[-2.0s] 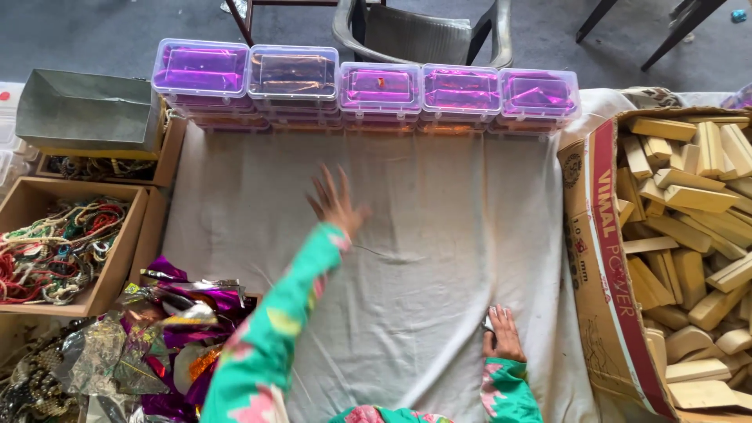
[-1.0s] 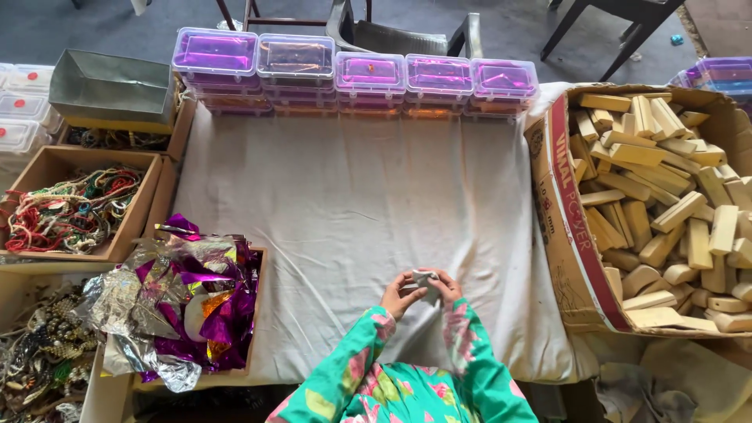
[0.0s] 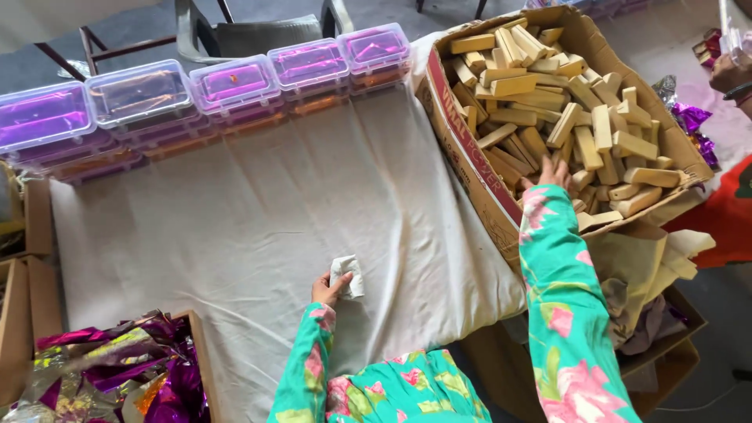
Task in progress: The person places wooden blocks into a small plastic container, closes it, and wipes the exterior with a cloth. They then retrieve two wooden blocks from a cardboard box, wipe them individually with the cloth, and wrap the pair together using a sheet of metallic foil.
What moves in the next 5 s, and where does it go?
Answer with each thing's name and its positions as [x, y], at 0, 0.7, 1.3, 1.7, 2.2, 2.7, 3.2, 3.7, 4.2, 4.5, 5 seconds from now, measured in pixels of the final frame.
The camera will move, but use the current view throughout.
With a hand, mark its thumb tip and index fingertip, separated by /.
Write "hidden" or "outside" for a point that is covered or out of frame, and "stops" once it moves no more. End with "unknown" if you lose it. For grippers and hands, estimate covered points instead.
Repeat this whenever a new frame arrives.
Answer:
small white wiping cloth: [347, 276] [347, 279] [347, 276] [348, 275] [349, 277] [348, 270] [345, 274] [346, 278] [292, 279] [332, 275] [385, 258]
yellowish wooden block: hidden hidden hidden hidden hidden hidden [569, 182] [580, 167] [342, 237] [315, 249] [315, 249]
left hand: [350, 274]/[349, 269] [349, 275]/[346, 271] [349, 274]/[346, 269] [349, 272]/[345, 268] [350, 273]/[347, 270] [349, 268]/[346, 264] [347, 273]/[345, 269] [346, 275]/[344, 270] [288, 279]/[285, 276] [329, 277]/[325, 275] [322, 298]/[306, 275]
right hand: [525, 182]/[552, 153] [498, 183]/[512, 170] [504, 179]/[525, 153] [501, 114]/[512, 103] [452, 87]/[460, 60] [478, 116]/[492, 99] [519, 203]/[525, 191] [546, 196]/[564, 169] [368, 262]/[356, 228] [345, 286]/[340, 256] [387, 262]/[387, 248]

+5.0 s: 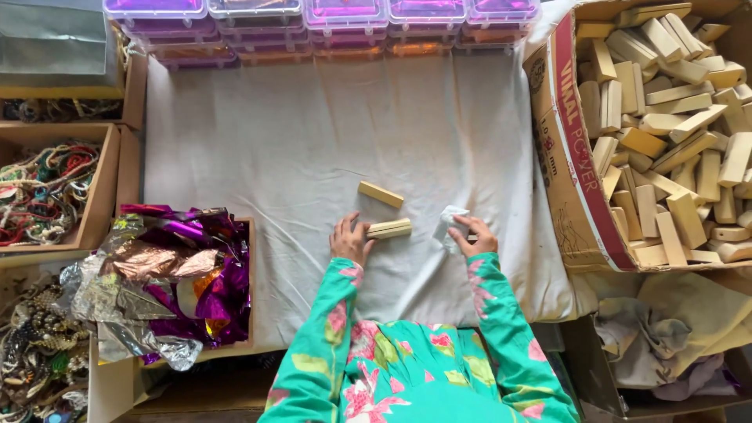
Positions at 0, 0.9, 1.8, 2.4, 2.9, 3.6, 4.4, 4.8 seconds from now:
small white wiping cloth: [450, 226] [402, 220] [432, 214] [415, 217] [423, 223] [429, 201] [421, 205] [416, 214]
pale wooden block: [389, 229] [417, 214] [409, 226] [422, 217] [416, 220] stops
left hand: [376, 245]/[368, 218] [388, 223]/[398, 223] [400, 226]/[402, 222] stops
right hand: [451, 231]/[456, 216] [414, 238]/[397, 221] [426, 236]/[419, 217] [419, 231]/[409, 220] [428, 237]/[416, 225] [437, 218]/[426, 200] [434, 220]/[417, 205] [429, 228]/[410, 213]

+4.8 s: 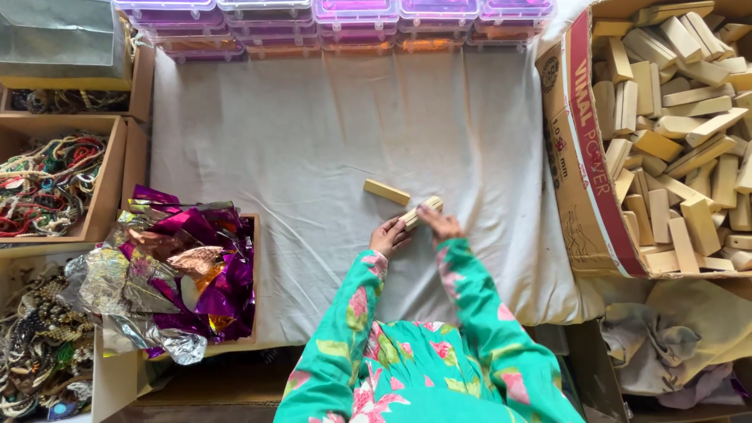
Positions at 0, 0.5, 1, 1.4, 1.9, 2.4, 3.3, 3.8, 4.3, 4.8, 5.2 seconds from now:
small white wiping cloth: [423, 210] [421, 207] [436, 197] [440, 197] [436, 202] [423, 200] [427, 195] [425, 197] [424, 198] [429, 195] [418, 200]
right hand: [436, 225]/[417, 209] [432, 222]/[417, 208] [445, 213]/[430, 197] [449, 212]/[436, 196] [447, 217]/[432, 203] [435, 217]/[419, 200] [437, 213]/[421, 197] [437, 214]/[422, 200] [436, 216]/[419, 200] [440, 213]/[423, 199] [434, 214]/[416, 202]

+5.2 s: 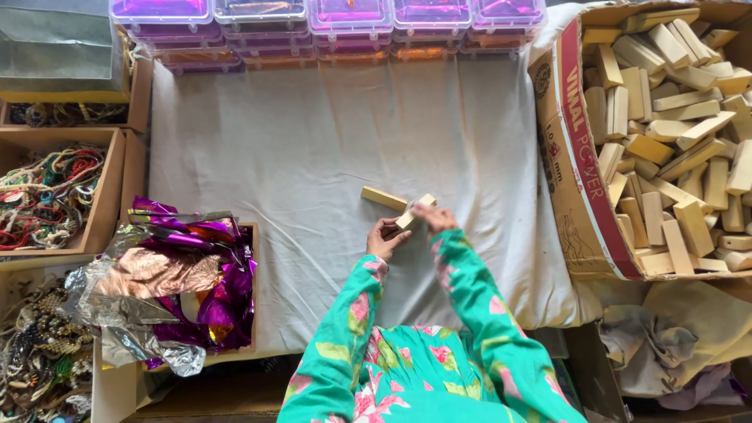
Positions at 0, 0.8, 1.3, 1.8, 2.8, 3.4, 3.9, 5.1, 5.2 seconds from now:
small white wiping cloth: [415, 208] [424, 203] [406, 218] [407, 219] [424, 193] [413, 214] [403, 219] [420, 198] [422, 197]
left hand: [408, 234]/[401, 221] [396, 223]/[401, 218] [393, 222]/[402, 222] [393, 223]/[401, 222] [406, 228]/[410, 229] [389, 216]/[406, 229] stops
right hand: [431, 221]/[412, 210] [432, 221]/[416, 206] [412, 238]/[399, 221] [416, 240]/[400, 222] [431, 208]/[416, 195] [422, 233]/[409, 212] [417, 239]/[400, 218] [424, 219]/[408, 203] [425, 218]/[410, 201]

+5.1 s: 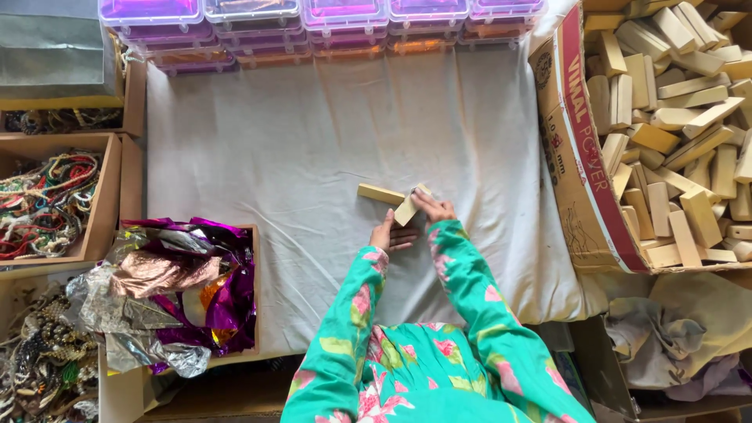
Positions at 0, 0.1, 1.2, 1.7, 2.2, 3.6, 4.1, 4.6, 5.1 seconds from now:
small white wiping cloth: [421, 190] [423, 189] [411, 199] [410, 195] [415, 193] [421, 191] [408, 198] [396, 206] [417, 183]
right hand: [425, 212]/[409, 196] [426, 210]/[411, 193] [421, 211]/[404, 200] [419, 210]/[402, 195] [418, 208]/[404, 200] [429, 205]/[413, 192] [424, 211]/[406, 197] [412, 227]/[395, 209] [429, 197]/[414, 185]

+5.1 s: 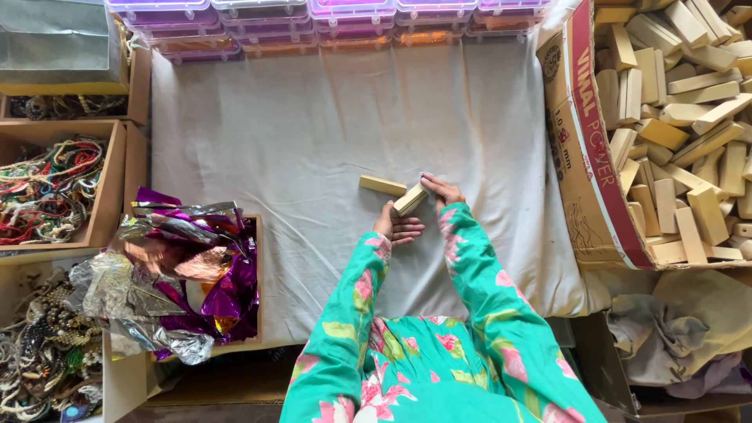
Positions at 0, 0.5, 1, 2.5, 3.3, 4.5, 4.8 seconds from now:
small white wiping cloth: [425, 179] [422, 182] [445, 177] [450, 197] [451, 198] [422, 210] [424, 202]
pale wooden block: [410, 199] [407, 199] [418, 197] [423, 199] [425, 178] stops
yellowish wooden block: [383, 186] [383, 186] [383, 186] [383, 186] [372, 172] [431, 198] [427, 206]
left hand: [389, 199]/[415, 220] [390, 199]/[415, 218] [392, 198]/[415, 215] [399, 200]/[409, 205] [360, 185]/[355, 166] [409, 210]/[416, 210] [410, 210]/[416, 212]
right hand: [437, 193]/[422, 181] [436, 199]/[427, 179] [449, 188]/[439, 171] [455, 193]/[450, 180] [454, 195]/[450, 181] [436, 223]/[416, 211] [437, 214]/[419, 199]

